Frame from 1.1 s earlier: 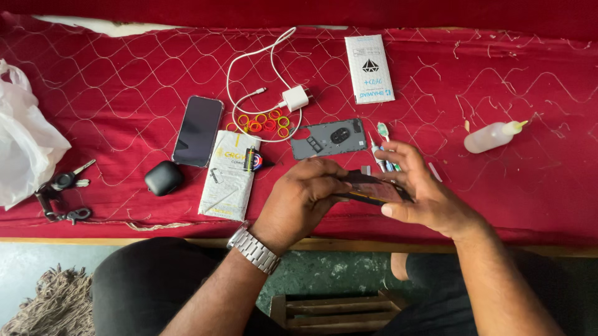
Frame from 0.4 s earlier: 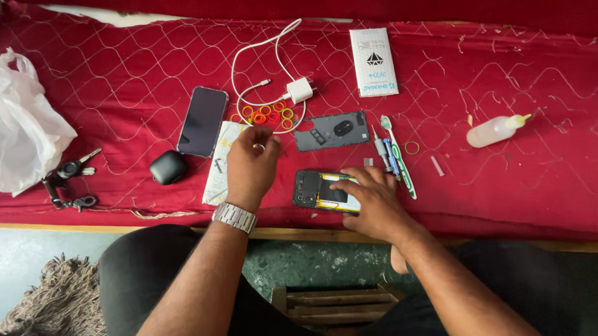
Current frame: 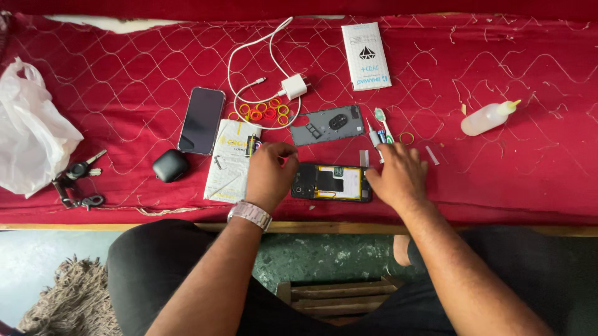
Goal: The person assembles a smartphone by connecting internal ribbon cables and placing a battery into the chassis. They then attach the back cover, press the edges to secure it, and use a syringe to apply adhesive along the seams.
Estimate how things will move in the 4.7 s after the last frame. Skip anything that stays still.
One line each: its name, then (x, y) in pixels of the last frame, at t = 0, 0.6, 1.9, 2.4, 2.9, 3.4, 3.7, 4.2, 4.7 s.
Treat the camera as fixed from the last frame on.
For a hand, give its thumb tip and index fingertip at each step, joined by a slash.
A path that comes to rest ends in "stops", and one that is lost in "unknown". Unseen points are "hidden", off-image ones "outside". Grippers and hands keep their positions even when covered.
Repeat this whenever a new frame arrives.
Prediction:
silver-grey precision screwdriver: (377, 142) (375, 145) (356, 156) (351, 159) (351, 164) (376, 153) (370, 155) (367, 157) (363, 158)
left hand: (295, 155)/(293, 151) (317, 126)/(313, 128) (320, 179)/(316, 177) (322, 183)/(316, 179) (322, 184)/(318, 181) (313, 211)/(303, 170) stops
right hand: (370, 173)/(379, 147) (376, 168)/(389, 167) (355, 150)/(363, 134) (352, 154)/(358, 146) (341, 165)/(349, 162) (373, 152)/(381, 147) (369, 154)/(375, 149) (363, 158)/(368, 156) (362, 160)/(358, 149)

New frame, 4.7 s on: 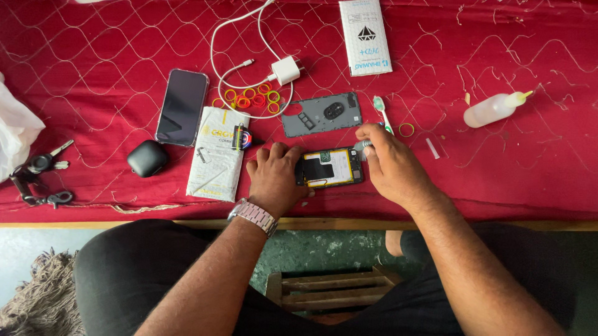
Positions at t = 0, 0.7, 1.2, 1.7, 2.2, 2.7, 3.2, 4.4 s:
silver-grey precision screwdriver: (367, 146) hidden hidden hidden hidden hidden (365, 149) (356, 156)
left hand: (311, 198)/(302, 154) (312, 203)/(304, 155) (312, 202)/(304, 156) (314, 203)/(305, 156) (311, 118)/(309, 118) (311, 107)/(311, 105) (326, 168)/(315, 177) (324, 178)/(317, 174)
right hand: (366, 147)/(363, 135) (360, 147)/(364, 140) (367, 141)/(369, 127) (367, 144)/(371, 136) (366, 141)/(373, 130) (361, 157)/(360, 140) (359, 148)/(368, 144) (354, 155)/(355, 151)

